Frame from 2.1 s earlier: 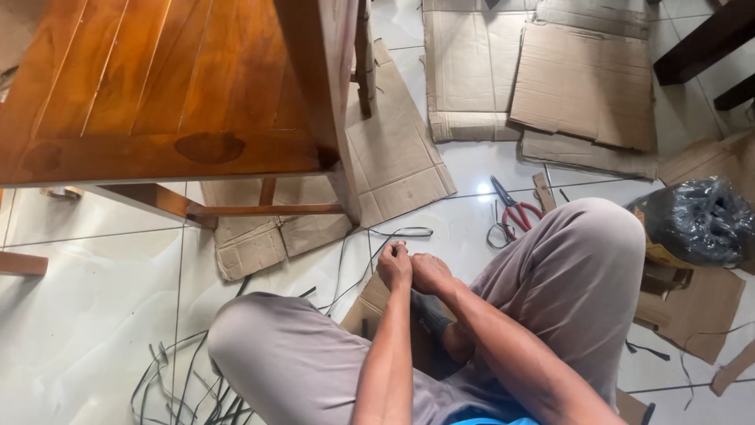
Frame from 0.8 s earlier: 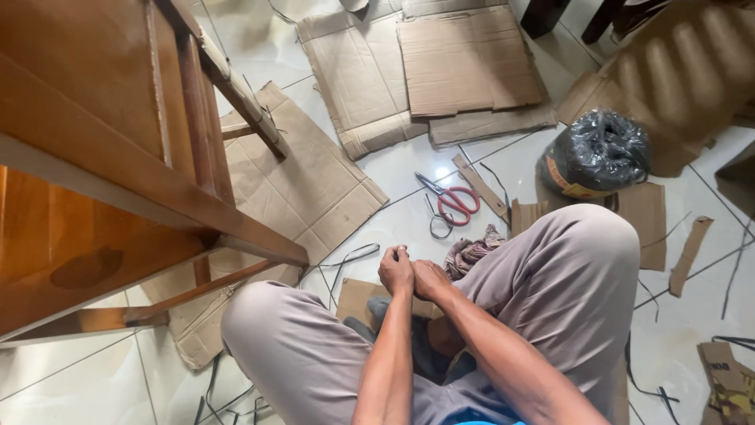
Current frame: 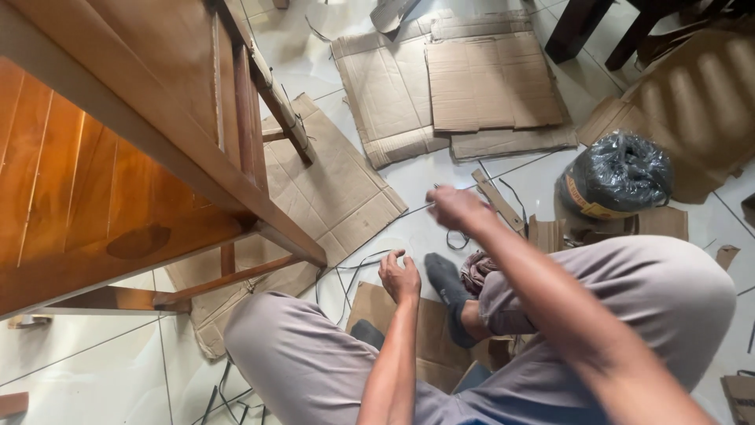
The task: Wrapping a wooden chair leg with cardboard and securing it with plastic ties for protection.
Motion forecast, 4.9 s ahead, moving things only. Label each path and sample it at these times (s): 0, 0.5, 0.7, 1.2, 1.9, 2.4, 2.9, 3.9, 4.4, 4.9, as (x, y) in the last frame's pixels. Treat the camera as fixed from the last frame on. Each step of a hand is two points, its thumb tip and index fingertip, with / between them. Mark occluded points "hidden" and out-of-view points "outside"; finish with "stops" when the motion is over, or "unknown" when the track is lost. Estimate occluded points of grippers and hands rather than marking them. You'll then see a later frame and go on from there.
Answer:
corrugated cardboard strip: (392, 13) (392, 13) (392, 13) (392, 13) (392, 13) (392, 13) outside (383, 89) stops
folded brown cardboard sheet: (493, 81) (493, 81) (493, 81) (493, 81) (493, 81) (493, 81) (493, 81) (504, 74) (515, 75) (523, 97)
torn grayish cardboard sheet: (512, 141) (512, 141) (512, 141) (512, 141) (512, 141) (512, 141) (512, 141) (512, 141) (512, 141) (495, 109)
left hand: (407, 260)/(406, 254) (418, 250)/(417, 244) (417, 233)/(416, 226) (391, 162)/(376, 158) (379, 146)/(362, 138) (386, 109)/(369, 100) (385, 116)/(369, 102) (372, 110)/(367, 109) (369, 114)/(365, 112) (378, 132)/(374, 132)
right hand: (431, 209)/(426, 203) (509, 113)/(509, 109) (528, 120)/(530, 119) (486, 143)/(486, 138) (444, 111)/(450, 101) (392, 68)/(397, 62) (378, 35)/(379, 32) (435, 117)/(430, 88) (460, 82)/(474, 77) (467, 129)/(484, 128)

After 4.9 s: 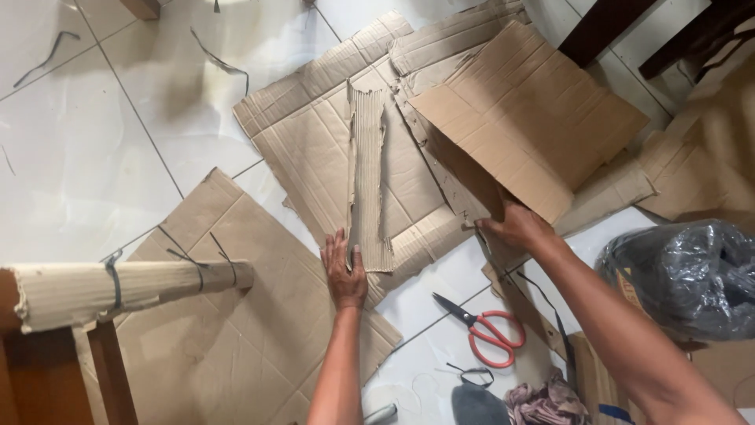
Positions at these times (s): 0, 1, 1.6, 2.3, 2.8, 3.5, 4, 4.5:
corrugated cardboard strip: (369, 179) (389, 297) (410, 329) outside outside outside outside outside
folded brown cardboard sheet: (528, 128) (542, 100) (511, 115) stops
torn grayish cardboard sheet: (519, 195) (503, 140) (560, 304) stops
left hand: (360, 247)/(353, 240) (407, 374)/(403, 357) (430, 424)/(415, 403) outside outside outside outside outside
right hand: (482, 226)/(499, 209) (530, 198)/(499, 168) (431, 361)/(423, 321) outside outside outside outside outside

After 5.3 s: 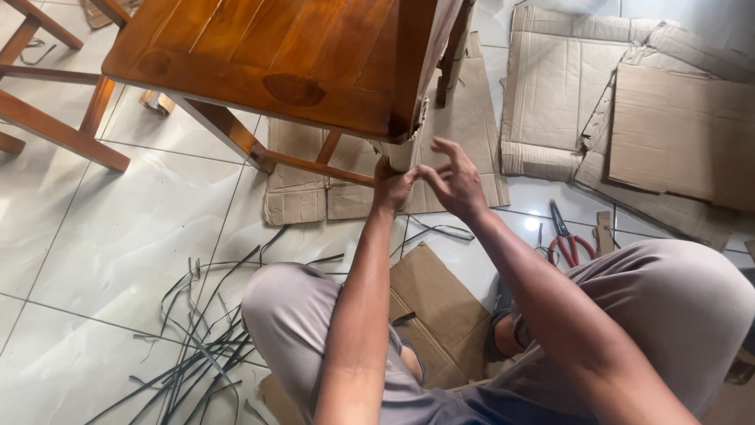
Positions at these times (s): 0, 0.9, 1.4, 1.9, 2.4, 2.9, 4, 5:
corrugated cardboard strip: (401, 152) (398, 166) (401, 169) (401, 160) (402, 160) (407, 162) (407, 186) (407, 186)
left hand: (435, 170)/(415, 159) (427, 187)/(398, 173) (430, 192)/(382, 163) (419, 179)/(390, 162) (416, 181)/(384, 160) (410, 191)/(387, 172) (378, 210)/(370, 195) (323, 282)/(324, 279)
right hand: (420, 167)/(435, 139) (425, 208)/(431, 195) (428, 206)/(440, 191) (416, 182)/(422, 153) (409, 194)/(423, 155) (404, 199)/(413, 178) (413, 251)/(431, 227) (347, 305)/(347, 294)

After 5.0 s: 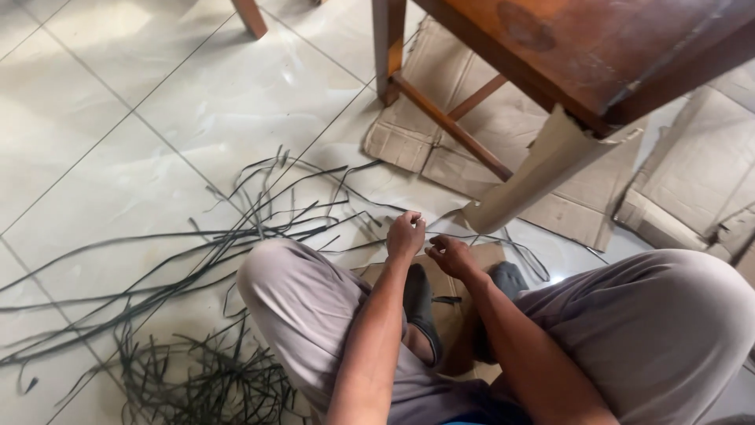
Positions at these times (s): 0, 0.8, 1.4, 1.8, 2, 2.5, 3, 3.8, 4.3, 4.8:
long black plastic tie: (490, 240) (465, 235) (463, 233) (465, 237) (456, 238) (407, 210) (412, 178) (415, 218) (404, 215) (389, 210)
short plastic tie piece: hidden (367, 215) (368, 205) (338, 216) (339, 216) (345, 214) hidden hidden hidden hidden
left hand: (422, 220)/(420, 218) (361, 218)/(362, 212) (378, 214)/(370, 207) (348, 224)/(343, 222) (349, 223)/(344, 221) (352, 222)/(348, 219) (388, 198)/(383, 186) (326, 243)/(323, 237) (326, 242)/(321, 238) (356, 202)/(356, 188)
right hand: (431, 251)/(432, 242) (412, 239)/(412, 234) (407, 224)/(404, 221) (422, 240)/(414, 241) (419, 234)/(405, 232) (405, 166)/(396, 155) (418, 140)/(403, 130) (381, 240)/(382, 235) (374, 237)/(375, 234) (350, 213)/(348, 217)

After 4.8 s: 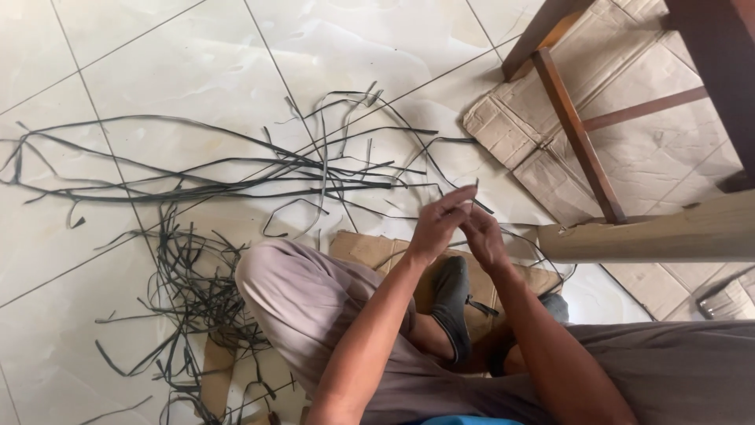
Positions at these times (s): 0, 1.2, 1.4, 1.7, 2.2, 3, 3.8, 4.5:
corrugated cardboard strip: (655, 235) (655, 235) (675, 225) (683, 222) (692, 225) (717, 227) (742, 229) outside
long black plastic tie: (501, 229) (671, 283) (733, 268) outside outside outside outside (739, 323)
left hand: (470, 207)/(475, 190) (739, 288)/(692, 210) outside/(733, 203) outside (736, 266)/(752, 233) outside outside outside
right hand: (452, 213)/(447, 215) (677, 285)/(670, 286) (740, 276)/(726, 283) outside outside outside outside outside

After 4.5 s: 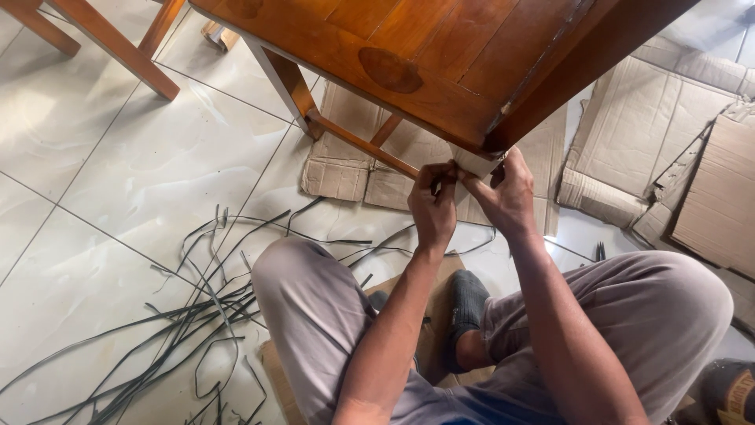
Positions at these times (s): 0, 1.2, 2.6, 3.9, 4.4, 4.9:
long black plastic tie: (486, 236) (462, 179) (461, 177) (466, 178) (458, 177) (454, 177)
left hand: (453, 173)/(456, 172) (465, 195)/(465, 191) (447, 194)/(448, 189) (458, 187)/(463, 188) (462, 191)/(460, 186) (456, 192)/(451, 188)
right hand: (458, 172)/(485, 151) (454, 216)/(451, 221) (464, 191)/(466, 192) (476, 191)/(471, 195) (466, 196)/(464, 190) (463, 192)/(461, 193)

